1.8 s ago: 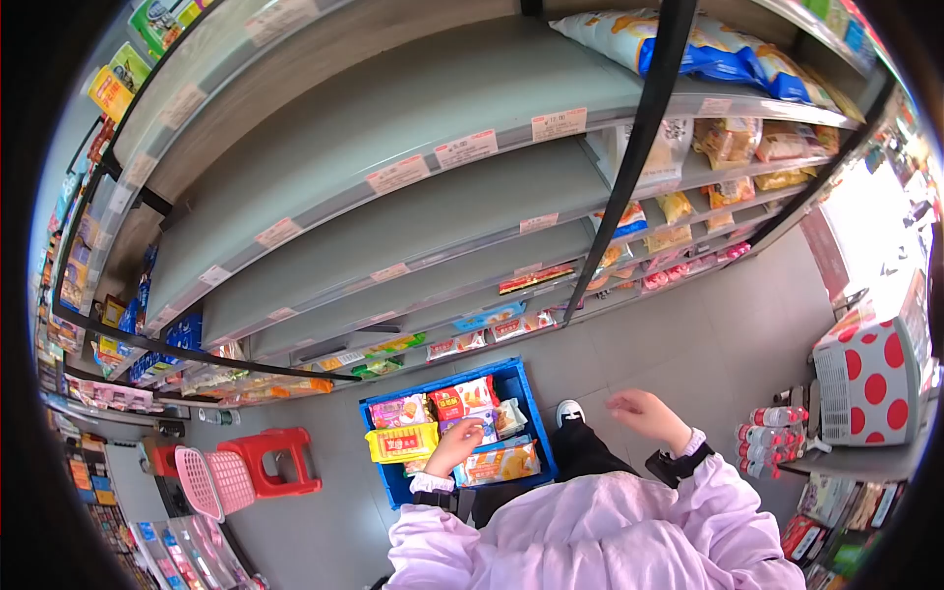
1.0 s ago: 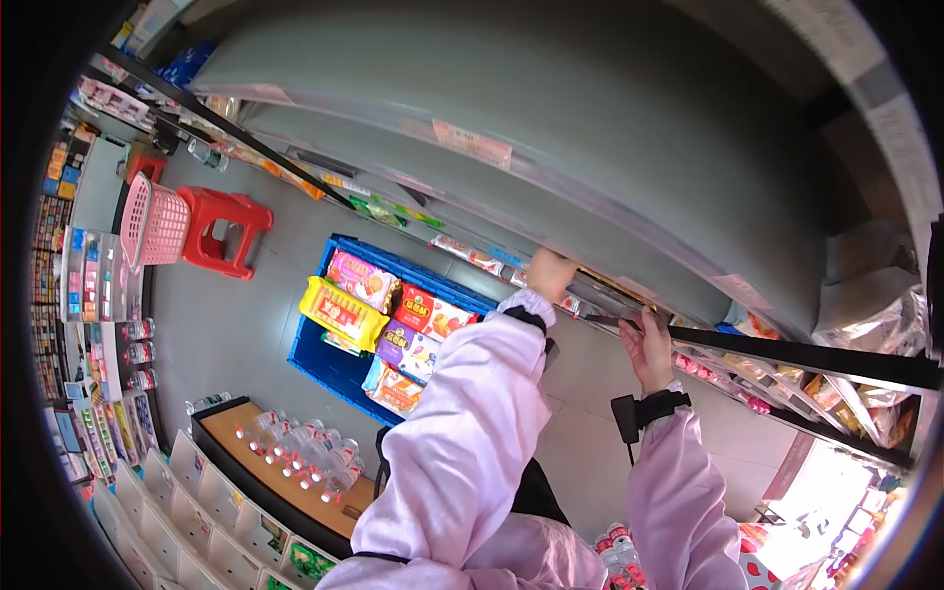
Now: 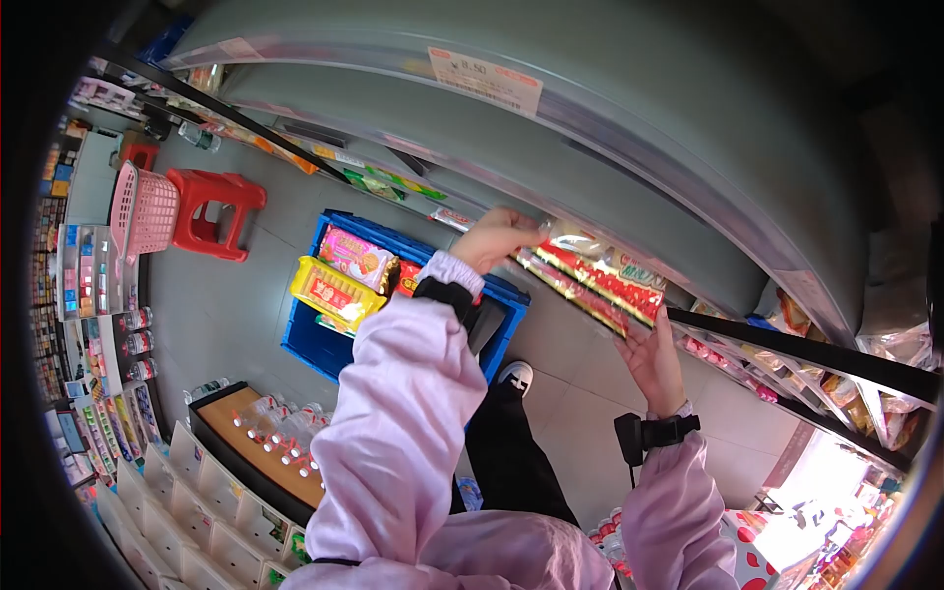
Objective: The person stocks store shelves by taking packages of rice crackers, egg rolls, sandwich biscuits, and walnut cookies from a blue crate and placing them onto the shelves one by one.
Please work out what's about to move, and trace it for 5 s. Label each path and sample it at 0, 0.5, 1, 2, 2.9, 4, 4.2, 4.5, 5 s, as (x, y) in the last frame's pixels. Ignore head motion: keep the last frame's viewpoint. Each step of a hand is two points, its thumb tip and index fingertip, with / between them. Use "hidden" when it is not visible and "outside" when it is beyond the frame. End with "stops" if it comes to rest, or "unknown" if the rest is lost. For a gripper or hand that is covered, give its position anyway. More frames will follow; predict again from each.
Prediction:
stack of red rice cracker bags: (593, 276) (551, 308) (366, 460) (211, 533) (110, 413) (167, 166) (186, 138) (207, 125) (214, 116)
left hand: (547, 233)/(545, 228) (476, 351)/(490, 328) (306, 488)/(320, 462) (212, 557)/(206, 530) (117, 444)/(118, 421) (155, 170)/(172, 168) (176, 140)/(195, 137) (206, 105)/(220, 100) (208, 92)/(218, 88)
right hand: (666, 309)/(637, 305) (616, 367)/(597, 358) (398, 550)/(411, 510) outside/(248, 550) (118, 443)/(125, 415) (165, 179)/(180, 170) (184, 151)/(194, 145) (213, 123)/(228, 116) (230, 104)/(247, 104)

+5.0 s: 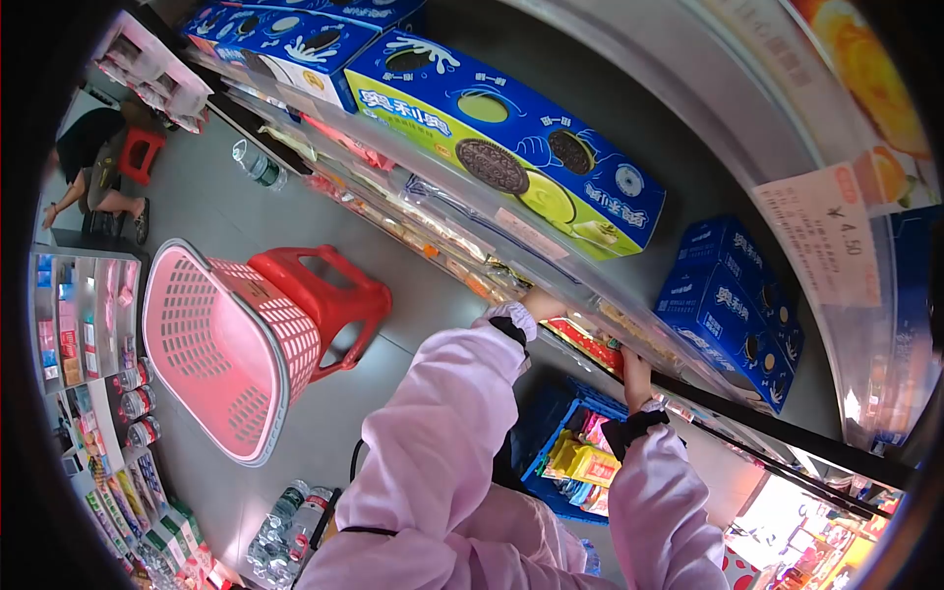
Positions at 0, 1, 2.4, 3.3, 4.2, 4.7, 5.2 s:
stack of red rice cracker bags: (587, 339) hidden (608, 325) stops
right hand: (625, 340)/(626, 333) (596, 353)/(608, 330) (574, 537)/(574, 506) outside outside outside outside

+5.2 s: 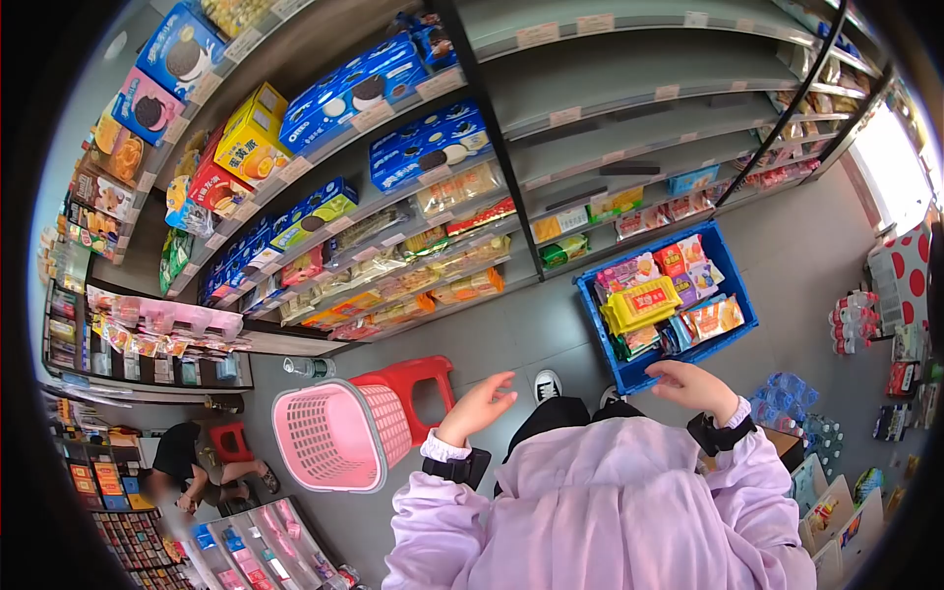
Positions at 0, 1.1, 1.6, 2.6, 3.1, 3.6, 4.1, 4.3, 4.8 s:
left hand: (515, 397)/(512, 375) (578, 351)/(576, 335) (554, 358)/(551, 348) (478, 342)/(480, 336) (456, 314)/(460, 309) (479, 311)/(483, 309) (548, 323)/(551, 320) (580, 308)/(582, 301) (630, 295)/(622, 286)
right hand: (656, 392)/(650, 372) (678, 356)/(671, 340) (631, 351)/(626, 341) (507, 339)/(507, 332) (500, 313)/(501, 308) (511, 312)/(511, 307) (573, 330)/(573, 324) (610, 321)/(611, 314) (651, 312)/(661, 303)

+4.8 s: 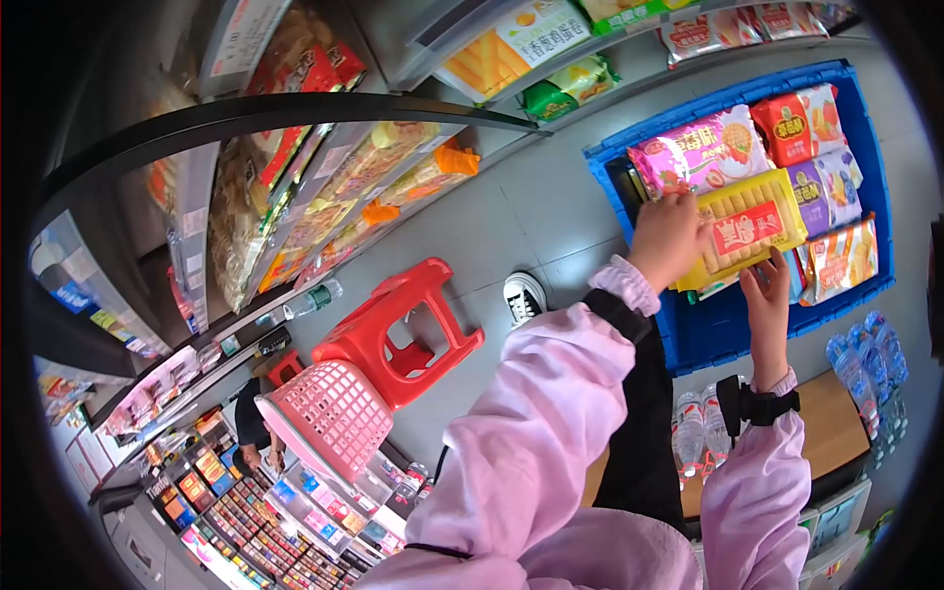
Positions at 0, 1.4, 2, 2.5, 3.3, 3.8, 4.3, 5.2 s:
yellow egg roll pack: (737, 229) (745, 318) (732, 522) (737, 470) hidden hidden hidden hidden
left hand: (705, 225)/(688, 197) (706, 372)/(699, 311) outside/(636, 551) (639, 588)/(669, 490) unknown
right hand: (746, 271)/(769, 245) (740, 384)/(749, 345) outside/(743, 557) (712, 577)/(760, 494) unknown

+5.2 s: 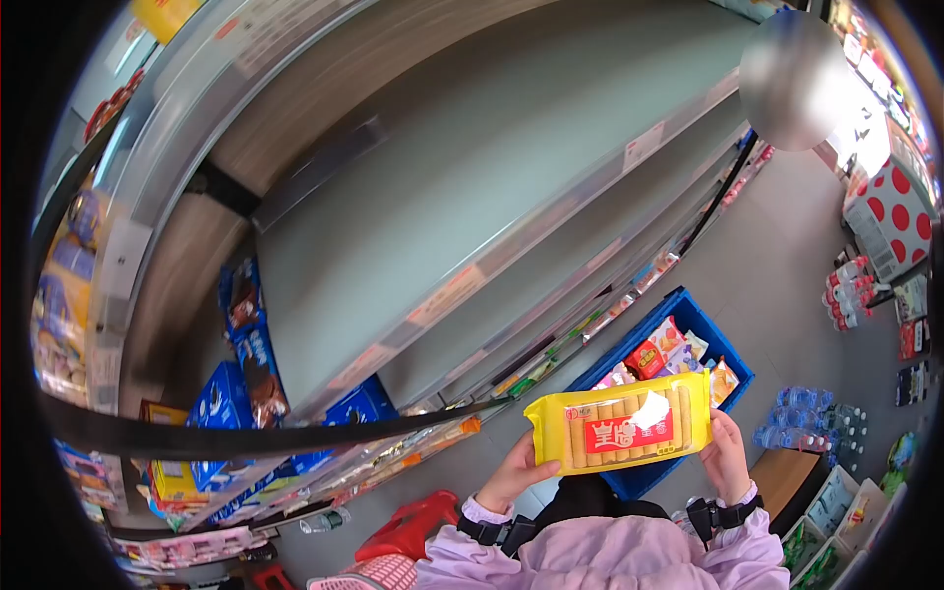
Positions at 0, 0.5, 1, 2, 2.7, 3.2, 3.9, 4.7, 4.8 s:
yellow egg roll pack: (622, 426) (662, 401) (739, 363) (777, 316) (775, 325) (771, 333) (764, 334) (707, 390) (695, 403)
left hand: (559, 466)/(558, 424) (603, 433)/(600, 397) (706, 411)/(687, 384) (763, 357)/(746, 343) (765, 363)/(750, 352) (749, 383)/(734, 372) (752, 370)/(738, 357) (690, 423)/(678, 406) unknown
right hand: (715, 422)/(701, 409) (741, 404)/(727, 397) (795, 345)/(781, 346) (814, 299)/(806, 302) (809, 305)/(801, 307) (811, 308)/(803, 309) (801, 310)/(793, 307) (752, 361)/(743, 361) (743, 372)/(735, 372)

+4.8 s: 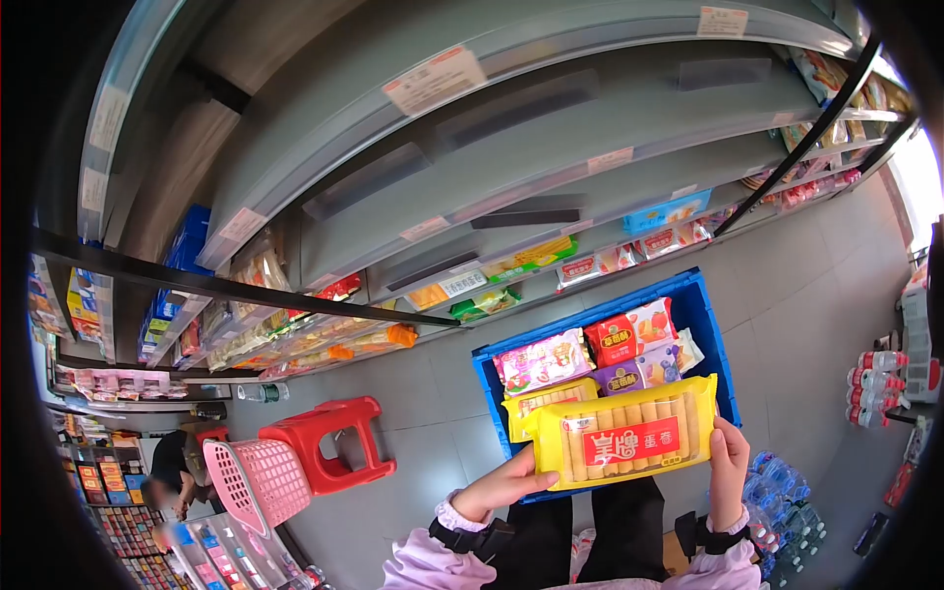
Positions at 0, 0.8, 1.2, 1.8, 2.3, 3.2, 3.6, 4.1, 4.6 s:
yellow egg roll pack: (625, 437) (521, 447) (502, 441) (525, 433) (565, 425) (667, 415) (688, 408) (664, 410) (600, 419)
right hand: (717, 432)/(708, 422) (618, 443)/(615, 432) (591, 434)/(586, 429) (606, 432)/(603, 427) (642, 426)/(638, 418) (723, 413)/(715, 411) (742, 405)/(736, 402) (717, 404)/(712, 398) (657, 414)/(653, 407)

